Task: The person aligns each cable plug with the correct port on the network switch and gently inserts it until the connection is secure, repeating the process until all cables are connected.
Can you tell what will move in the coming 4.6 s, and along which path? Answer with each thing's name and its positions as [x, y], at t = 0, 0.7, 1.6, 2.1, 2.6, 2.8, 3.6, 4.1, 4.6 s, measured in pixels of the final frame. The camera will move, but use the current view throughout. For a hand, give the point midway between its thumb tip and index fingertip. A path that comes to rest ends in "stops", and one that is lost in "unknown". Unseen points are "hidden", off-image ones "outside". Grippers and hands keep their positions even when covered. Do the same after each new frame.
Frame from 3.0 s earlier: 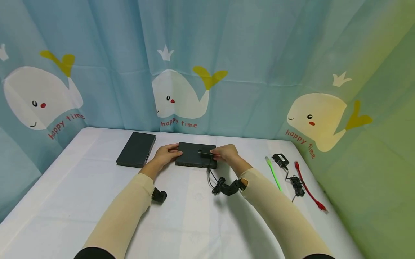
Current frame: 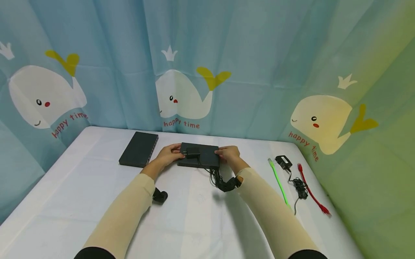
black network switch: [200, 156] [200, 156] [203, 160] [203, 161] [203, 161] [203, 160] [203, 161] stops
right hand: [225, 151] [225, 151] [228, 161] [229, 150] [221, 151] [220, 152] [220, 152] [222, 154] [224, 160]

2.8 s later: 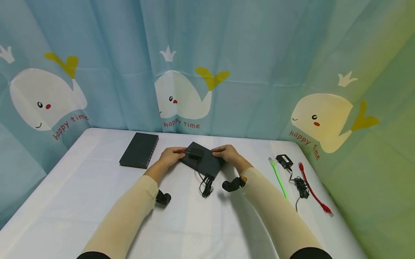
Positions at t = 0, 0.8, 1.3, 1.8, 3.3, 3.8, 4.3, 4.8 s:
left hand: [193, 151] [192, 156] [192, 154] [195, 151] [199, 155] [200, 163] [201, 160] [200, 156]
right hand: [220, 152] [220, 152] [222, 154] [225, 160] [222, 169] [222, 168] [221, 168] [224, 156]

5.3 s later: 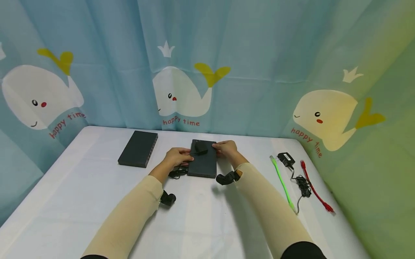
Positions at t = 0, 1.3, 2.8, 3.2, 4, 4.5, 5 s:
left hand: [201, 155] [195, 168] [191, 163] [189, 158] stops
right hand: [222, 145] [222, 146] [228, 152] [229, 157] [228, 159] [235, 148] [226, 149]

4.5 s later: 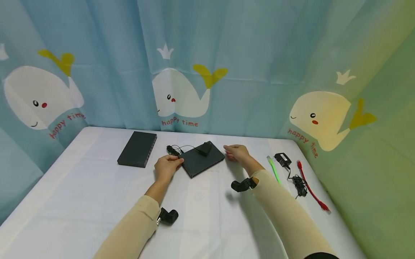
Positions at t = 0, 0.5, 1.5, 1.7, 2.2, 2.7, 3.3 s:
left hand: [189, 159] [189, 159] [191, 154] [192, 152] [192, 155] [192, 149] [192, 148]
right hand: [233, 148] [224, 149] [229, 159] [229, 162] [229, 162] [228, 156] [233, 154]

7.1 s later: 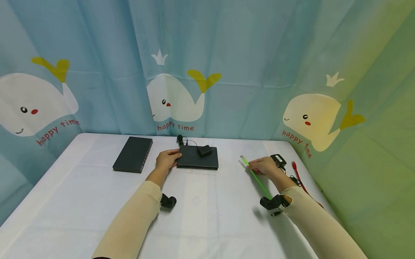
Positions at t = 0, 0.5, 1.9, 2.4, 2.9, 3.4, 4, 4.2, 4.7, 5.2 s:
green ethernet cable: [259, 183] [251, 182] [236, 194] [232, 200] [228, 204] [221, 204] [211, 204] [206, 203] [194, 201] [192, 200]
right hand: [256, 166] [248, 165] [235, 173] [230, 178] [226, 180] [219, 180] [208, 180] [205, 180] [197, 178] [196, 177]

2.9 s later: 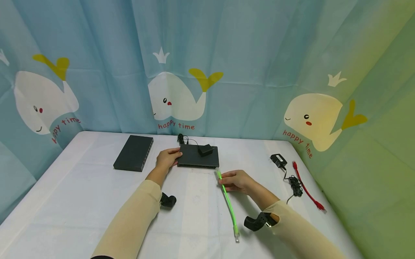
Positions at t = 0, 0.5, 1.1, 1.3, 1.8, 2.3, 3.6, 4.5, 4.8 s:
green ethernet cable: [228, 203] [221, 204] [211, 203] [206, 202] [195, 200] [193, 199] [187, 198] stops
right hand: [227, 180] [220, 179] [209, 180] [206, 179] [198, 177] [197, 176] [195, 174] stops

